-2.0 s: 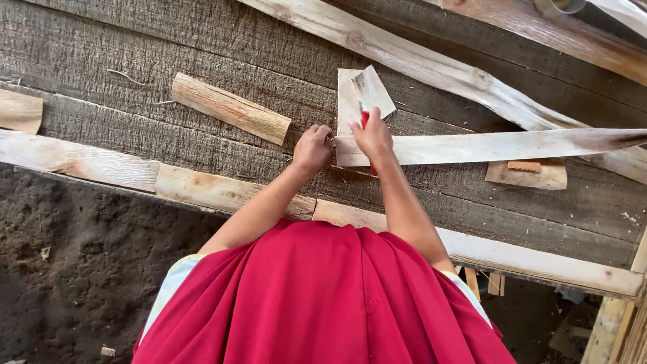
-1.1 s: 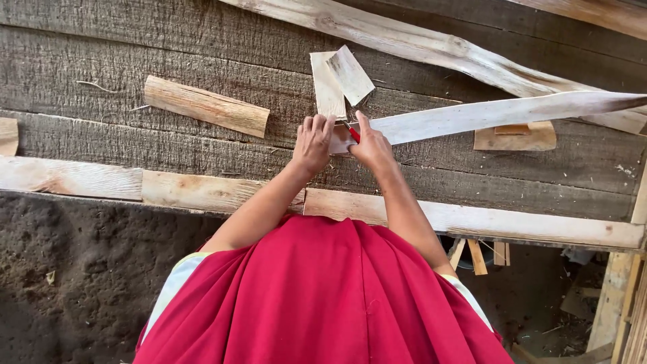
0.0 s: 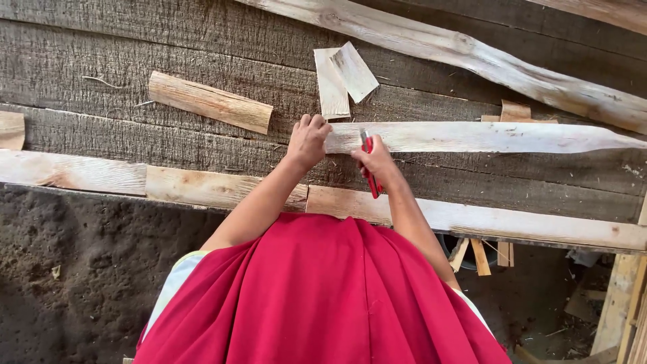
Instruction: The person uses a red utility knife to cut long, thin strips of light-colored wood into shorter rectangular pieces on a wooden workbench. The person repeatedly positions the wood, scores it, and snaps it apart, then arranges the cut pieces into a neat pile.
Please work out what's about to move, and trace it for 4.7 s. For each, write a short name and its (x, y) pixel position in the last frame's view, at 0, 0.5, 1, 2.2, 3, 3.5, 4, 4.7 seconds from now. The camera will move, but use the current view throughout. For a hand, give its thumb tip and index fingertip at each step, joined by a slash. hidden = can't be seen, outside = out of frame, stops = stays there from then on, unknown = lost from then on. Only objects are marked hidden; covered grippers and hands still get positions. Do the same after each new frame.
red utility knife: (370, 165) (326, 145) (324, 145) (324, 150) (321, 148) (319, 150) (321, 153) (326, 157)
left hand: (320, 140)/(328, 135) (327, 128)/(329, 126) (335, 124)/(335, 125) (334, 124)/(333, 128) (329, 133)/(330, 128) (332, 127)/(331, 129) (331, 127)/(330, 131) (337, 133)/(335, 121)
right hand: (352, 154)/(361, 147) (324, 154)/(329, 153) (327, 149)/(330, 144) (324, 158)/(331, 152) (322, 159)/(328, 149) (321, 155)/(328, 148) (321, 162)/(330, 150) (324, 171)/(329, 169)

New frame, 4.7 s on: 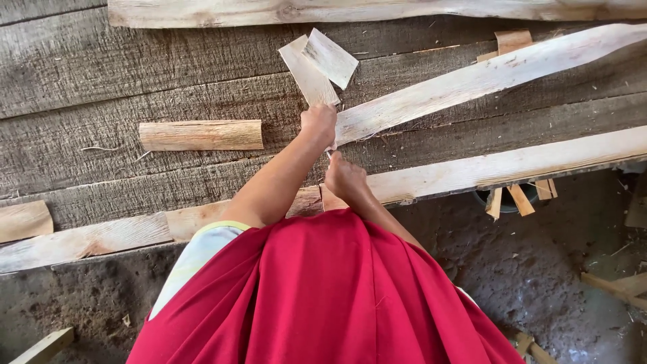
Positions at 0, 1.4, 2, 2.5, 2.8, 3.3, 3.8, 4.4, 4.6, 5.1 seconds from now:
red utility knife: (330, 155) (326, 155) (333, 161) (333, 164) (330, 166) (335, 101) (316, 87) (431, 95) (423, 104) (399, 123)
long tapered pale wood strip: (488, 77) (480, 77) (484, 78) (478, 80) (481, 79) (471, 97) (441, 102) (447, 85) stops
pale rectangular wood guide piece: (307, 73) (307, 73) (307, 73) (307, 73) (307, 73) (306, 82) (291, 68) (416, 66) (403, 81) (388, 104)
left hand: (333, 128)/(328, 117) (324, 126)/(326, 128) (330, 136)/(329, 127) (320, 125)/(315, 116) (323, 136)/(319, 118) (319, 134)/(323, 129) (285, 134)/(288, 126) (358, 131)/(352, 105) (371, 128)/(368, 100) (367, 125)/(364, 100)
right hand: (332, 169)/(337, 166) (327, 168)/(334, 163) (335, 175)/(342, 170) (336, 173)/(339, 172) (329, 171)/(332, 169) (327, 113)/(338, 108) (300, 113)/(323, 89) (407, 109)/(432, 96) (401, 121)/(424, 106) (387, 139)/(404, 102)

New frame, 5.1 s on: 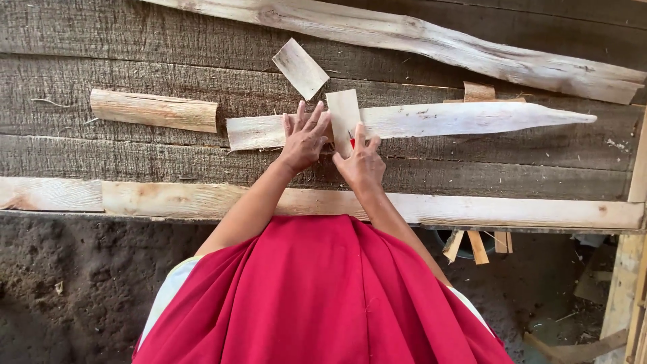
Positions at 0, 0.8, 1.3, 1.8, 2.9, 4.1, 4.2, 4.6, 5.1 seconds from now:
red utility knife: (353, 143) (352, 145) (366, 151) (363, 152) (384, 160) (364, 142) (363, 143) (366, 154) (364, 144)
left hand: (327, 138)/(330, 114) (336, 142)/(341, 118) (341, 145)/(344, 116) (341, 147)/(350, 121) stops
right hand: (338, 156)/(362, 124) (334, 154)/(359, 125) (354, 158)/(362, 140) (355, 160)/(359, 138) (368, 144)/(379, 138) (350, 138)/(362, 112) (350, 139)/(361, 114) (350, 141)/(359, 120) (358, 171)/(362, 155)

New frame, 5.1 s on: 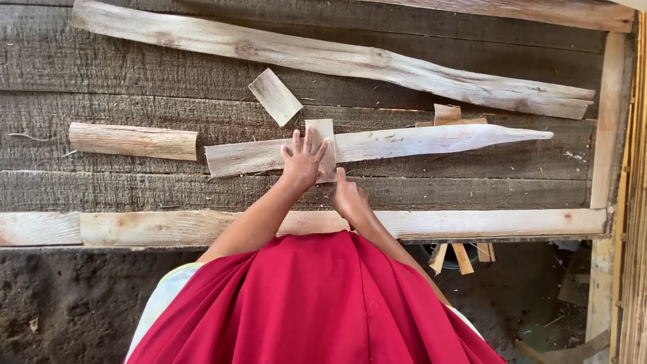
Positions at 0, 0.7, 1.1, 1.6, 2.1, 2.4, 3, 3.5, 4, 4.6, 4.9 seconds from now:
red utility knife: (341, 167) (338, 154) (338, 153) (340, 173) (340, 155) (338, 153) (340, 164) (346, 199) (391, 176) (385, 178) (387, 180)
long tapered pale wood strip: (380, 145) (380, 145) (381, 144) (382, 146) (382, 146) (381, 146) (383, 146) (382, 145) (385, 144) (422, 139) (404, 142)
right hand: (336, 193)/(340, 177) (327, 159)/(337, 156) (320, 153)/(336, 158) (336, 185)/(342, 181) (332, 163)/(340, 159) (328, 160)/(337, 156) (322, 151)/(336, 158) (342, 188)/(345, 181) (396, 155)/(399, 161) (395, 152)/(398, 157) (392, 159)/(396, 164)

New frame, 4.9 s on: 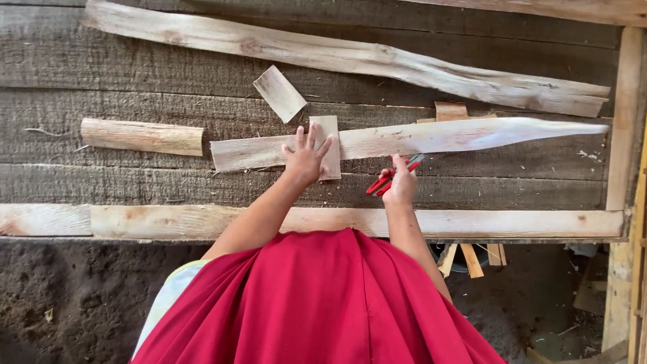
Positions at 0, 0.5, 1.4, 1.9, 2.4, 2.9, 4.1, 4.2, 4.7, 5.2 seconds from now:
red utility knife: (390, 177) (337, 169) (357, 136) (375, 130) (353, 133) (336, 140) (362, 173) (357, 176) (349, 179) (348, 180)
long tapered pale wood strip: (408, 139) (388, 143) (385, 151) (394, 151) (425, 164) (423, 169) (395, 159) stops
pale rectangular wood guide piece: (326, 148) (329, 146) (346, 110) stops
left hand: (325, 171)/(330, 140) (308, 165)/(314, 127) (319, 156)/(316, 145) (347, 143)/(333, 147) (339, 148)/(325, 149) (318, 157)/(319, 154) (338, 185)/(333, 145) (339, 179)/(331, 147) (332, 177)/(327, 146) (329, 176)/(327, 146)
right hand: (396, 156)/(400, 161) (327, 177)/(331, 172) (349, 148)/(355, 139) (362, 149)/(369, 137) (352, 150)/(354, 142) (343, 158)/(339, 148) (356, 161)/(359, 158) (354, 163)/(356, 162) (338, 163)/(343, 164) (337, 161)/(342, 161)

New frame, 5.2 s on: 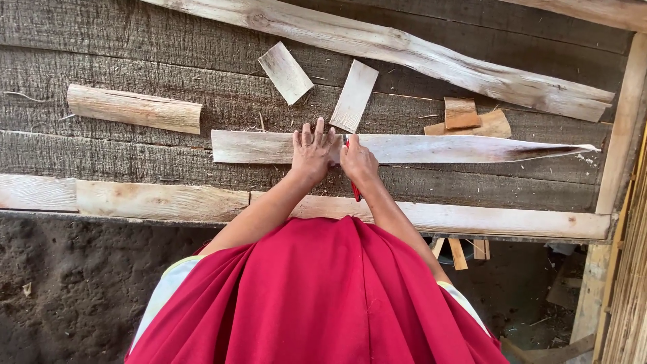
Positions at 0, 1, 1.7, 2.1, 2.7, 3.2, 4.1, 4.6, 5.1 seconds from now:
red utility knife: (352, 169) (349, 192) (350, 174) (350, 172) (353, 195) (357, 188) (386, 172) (330, 162) (238, 147)
long tapered pale wood strip: (402, 149) (405, 149) (403, 149) (403, 149) (448, 146) (470, 145) stops
flat oblong pale wood slat: hidden hidden hidden hidden (274, 149) (281, 158) (314, 126) (256, 122) (146, 112)
left hand: (332, 164)/(331, 132) (331, 162)/(330, 132) (331, 162)/(331, 133) (330, 161)/(331, 132) (329, 164)/(332, 134) (336, 168)/(350, 156) (244, 111)/(264, 112) (186, 104)/(204, 102) (129, 121)/(76, 118)
right hand: (342, 149)/(347, 149) (341, 172)/(344, 172) (341, 150)/(346, 154) (341, 151)/(344, 152) (344, 164)/(346, 166) (347, 154)/(344, 167) (367, 159)/(379, 145) (310, 152)/(323, 138) (208, 131)/(228, 123)

